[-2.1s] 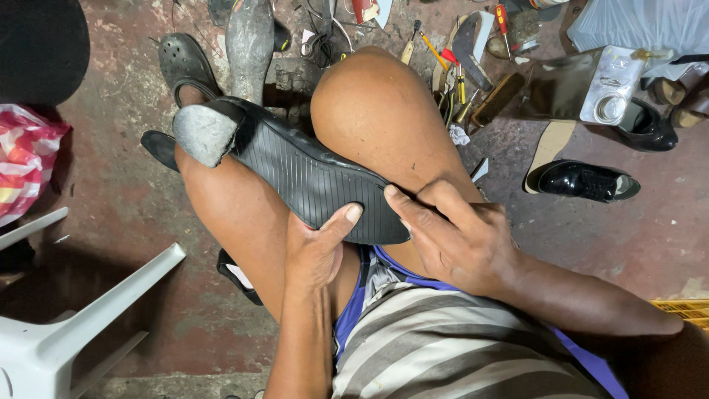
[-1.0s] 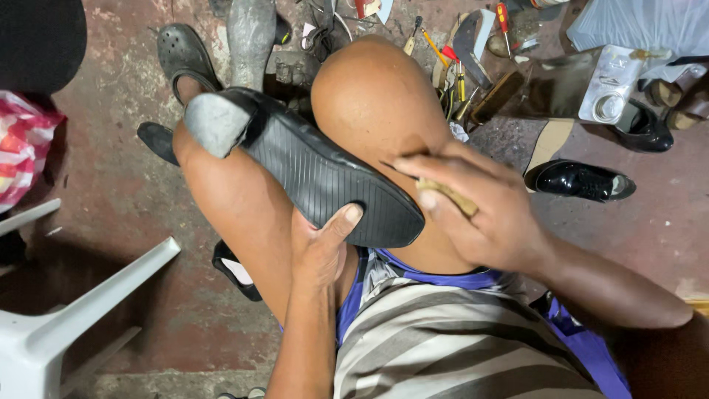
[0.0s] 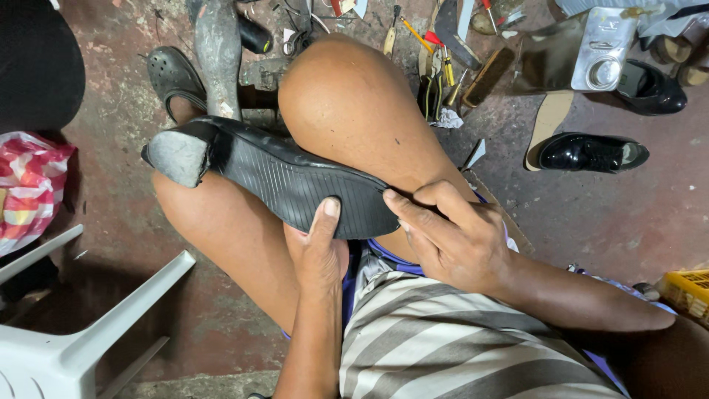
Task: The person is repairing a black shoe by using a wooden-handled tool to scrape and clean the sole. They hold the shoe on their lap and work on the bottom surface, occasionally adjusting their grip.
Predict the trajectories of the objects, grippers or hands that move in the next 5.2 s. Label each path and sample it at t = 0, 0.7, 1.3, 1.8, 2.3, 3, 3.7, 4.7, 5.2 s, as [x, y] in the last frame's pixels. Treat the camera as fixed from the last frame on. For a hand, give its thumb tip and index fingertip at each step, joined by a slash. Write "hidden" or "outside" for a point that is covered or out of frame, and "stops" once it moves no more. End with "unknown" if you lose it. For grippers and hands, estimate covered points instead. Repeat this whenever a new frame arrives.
black heeled shoe with ribbed sole: [277, 180] [266, 169] [290, 184] [296, 181] [282, 166] [274, 156] [299, 174] [276, 165] [275, 166]
wooden-handled awl: [427, 206] [394, 179] [431, 171] [456, 219] [436, 180] [399, 149] [459, 215] [403, 155] [398, 154]
left hand: [334, 203]/[313, 171] [325, 192]/[305, 162] [324, 211]/[311, 172] [343, 204]/[320, 169] [339, 188]/[312, 156] [336, 180]/[309, 151] [346, 200]/[324, 166] [336, 187]/[311, 158] [332, 188]/[315, 159]
right hand: [408, 217]/[391, 194] [387, 194]/[358, 170] [416, 179]/[394, 151] [438, 220]/[420, 193] [423, 195]/[402, 167] [388, 170]/[362, 141] [441, 211]/[424, 186] [392, 175]/[363, 150] [390, 173]/[362, 150]

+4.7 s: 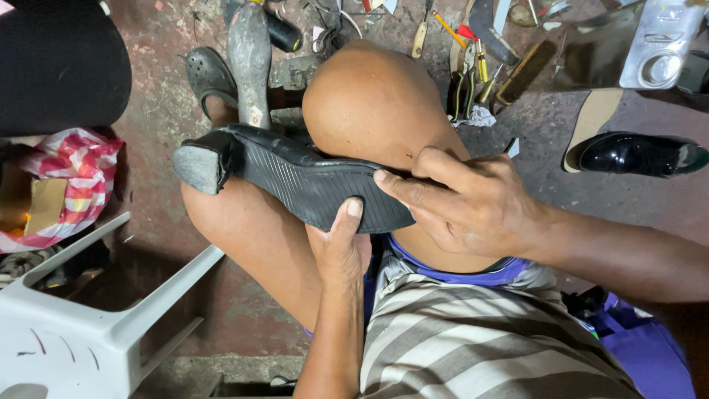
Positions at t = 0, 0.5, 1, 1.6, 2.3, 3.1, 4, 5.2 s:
black heeled shoe with ribbed sole: [299, 181] [298, 183] [327, 205] [319, 201] [305, 192] [308, 198] [322, 201] [321, 198]
wooden-handled awl: [423, 182] [418, 181] [465, 238] [455, 228] [428, 207] [419, 203] [454, 228] [413, 208]
left hand: [357, 205]/[334, 173] [353, 206]/[337, 175] [380, 238]/[354, 198] [378, 232]/[356, 195] [366, 223]/[345, 189] [360, 224]/[340, 188] [364, 231]/[353, 194] [367, 228]/[354, 192]
right hand: [412, 199]/[383, 178] [410, 198]/[382, 177] [451, 240]/[424, 219] [447, 244]/[420, 219] [421, 221]/[391, 199] [427, 221]/[384, 200] [444, 246]/[419, 220] [402, 209]/[374, 188]

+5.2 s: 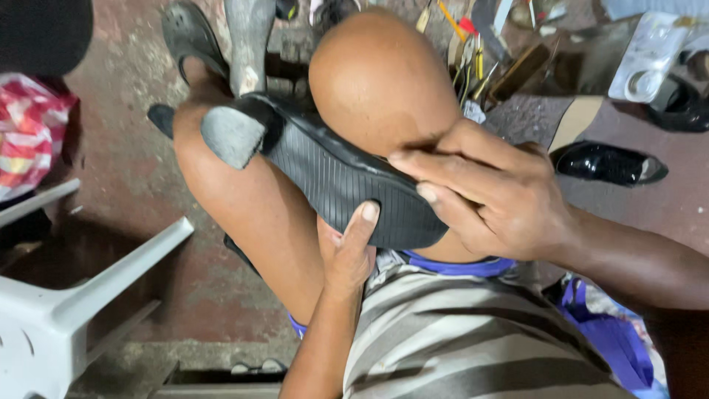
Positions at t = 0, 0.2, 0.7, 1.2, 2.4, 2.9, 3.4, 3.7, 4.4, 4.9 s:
black heeled shoe with ribbed sole: [321, 174] [316, 175] [325, 172] [322, 168] [306, 183] [333, 171] [330, 166] [323, 152] [345, 161] [344, 183]
wooden-handled awl: [438, 186] [442, 215] [429, 199] [417, 192] [475, 198] [507, 241] [497, 216] [486, 192] [497, 155] [493, 205]
left hand: [371, 209]/[355, 171] [370, 213]/[352, 176] [378, 208]/[361, 174] [378, 205]/[363, 172] [381, 219]/[350, 177] [379, 201]/[353, 159] [387, 200]/[355, 158] [381, 186]/[345, 145] [392, 195]/[359, 150] [381, 218]/[357, 165]
right hand: [423, 188]/[399, 161] [431, 217]/[406, 193] [421, 228]/[392, 186] [393, 246]/[377, 182] [455, 203]/[453, 177] [491, 231]/[478, 202] [476, 225]/[468, 196] [469, 207]/[458, 174] [479, 170]/[471, 124] [506, 211]/[477, 187]

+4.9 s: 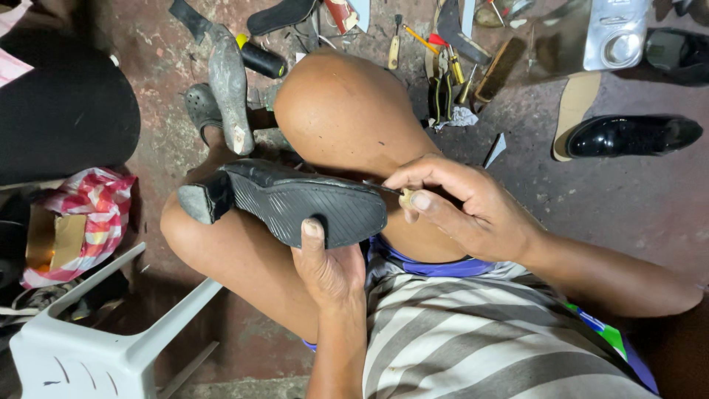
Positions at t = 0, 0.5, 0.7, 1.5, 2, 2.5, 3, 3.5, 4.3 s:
black heeled shoe with ribbed sole: [285, 203] [285, 199] [286, 197] [275, 178] [289, 183] [288, 222] [352, 206] [363, 206] [357, 216]
wooden-handled awl: [408, 198] [431, 216] [428, 219] [396, 165] [380, 147] [413, 187] [429, 139] [408, 150] [423, 179]
left hand: [312, 226]/[303, 187] [318, 206]/[304, 182] [318, 206]/[306, 182] [311, 185]/[294, 162] [321, 197]/[308, 166] [319, 259]/[310, 199] [404, 301]/[401, 289] [389, 209]/[356, 181] [376, 208]/[367, 188]
right hand: [416, 201]/[394, 186] [422, 214]/[399, 188] [416, 216]/[392, 188] [391, 182]/[362, 154] [367, 164]/[353, 132] [384, 229]/[391, 186] [404, 176]/[408, 143] [389, 185]/[388, 152] [416, 185]/[391, 166]

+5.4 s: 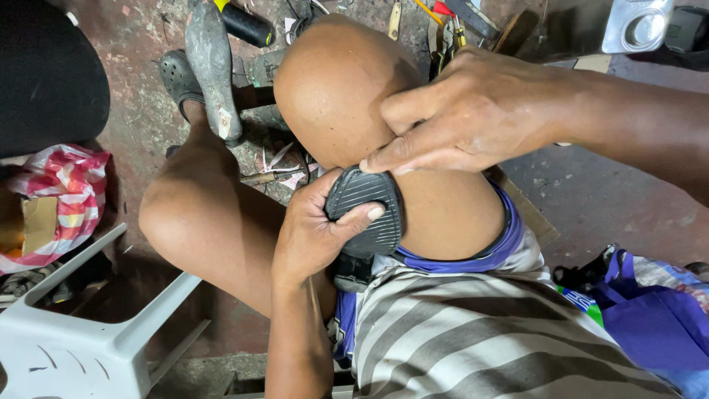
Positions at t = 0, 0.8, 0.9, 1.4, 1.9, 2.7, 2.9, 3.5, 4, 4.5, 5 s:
black heeled shoe with ribbed sole: [362, 222] [358, 225] [357, 225] [354, 222] [354, 228] [319, 233] [288, 256] [235, 262] [226, 260] [225, 265] [234, 268]
wooden-handled awl: [408, 155] [425, 193] [431, 205] [417, 190] [389, 178] [359, 218] [308, 236] [227, 237] [206, 231] [194, 234] [189, 251]
left hand: [381, 212]/[371, 193] [367, 208]/[362, 195] [367, 208]/[363, 194] [371, 207]/[362, 185] [361, 210]/[356, 193] [270, 200]/[277, 175] [243, 238]/[240, 217] [216, 249]/[208, 238] [210, 246]/[200, 233] [207, 249]/[195, 236] [219, 255]/[208, 242]
right hand: [414, 171]/[374, 168] [419, 201]/[391, 176] [423, 205]/[396, 180] [411, 200]/[377, 177] [382, 188]/[346, 167] [352, 235]/[323, 200] [311, 266]/[273, 233] [233, 260]/[194, 241] [217, 252]/[177, 235] [203, 257]/[164, 240] [190, 251]/[159, 239]

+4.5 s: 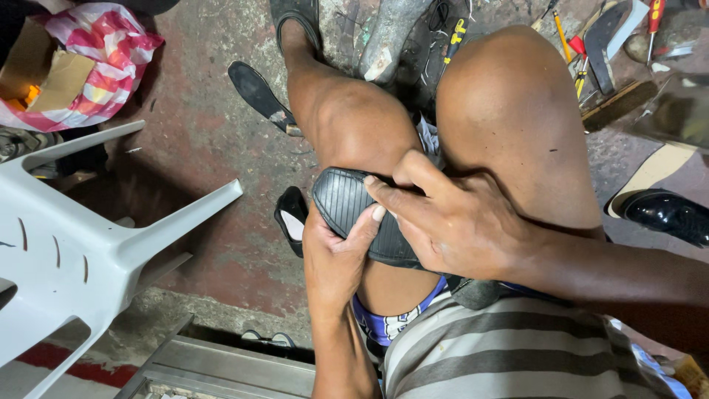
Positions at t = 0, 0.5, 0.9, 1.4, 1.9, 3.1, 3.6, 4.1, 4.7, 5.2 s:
black heeled shoe with ribbed sole: [390, 231] [403, 238] [408, 231] [402, 223] [404, 225] [406, 235] [393, 231] [402, 244] [402, 248] [391, 238]
wooden-handled awl: [408, 191] [430, 212] [442, 204] [427, 187] [407, 168] [451, 207] [428, 196] [400, 195] [465, 250] [448, 217]
left hand: [379, 207]/[361, 187] [392, 218]/[377, 198] [395, 215]/[379, 197] [393, 208]/[376, 189] [392, 204]/[373, 181] [378, 214]/[361, 195] [369, 205]/[358, 190] [371, 212]/[359, 193] [367, 229]/[355, 217] [365, 220]/[353, 205]
right hand: [399, 217]/[372, 184] [421, 211]/[397, 185] [433, 227]/[407, 193] [420, 211]/[395, 180] [400, 194]/[372, 167] [439, 226]/[416, 202] [411, 214]/[389, 191] [387, 213]/[363, 193] [451, 253]/[430, 227] [431, 234]/[412, 209]

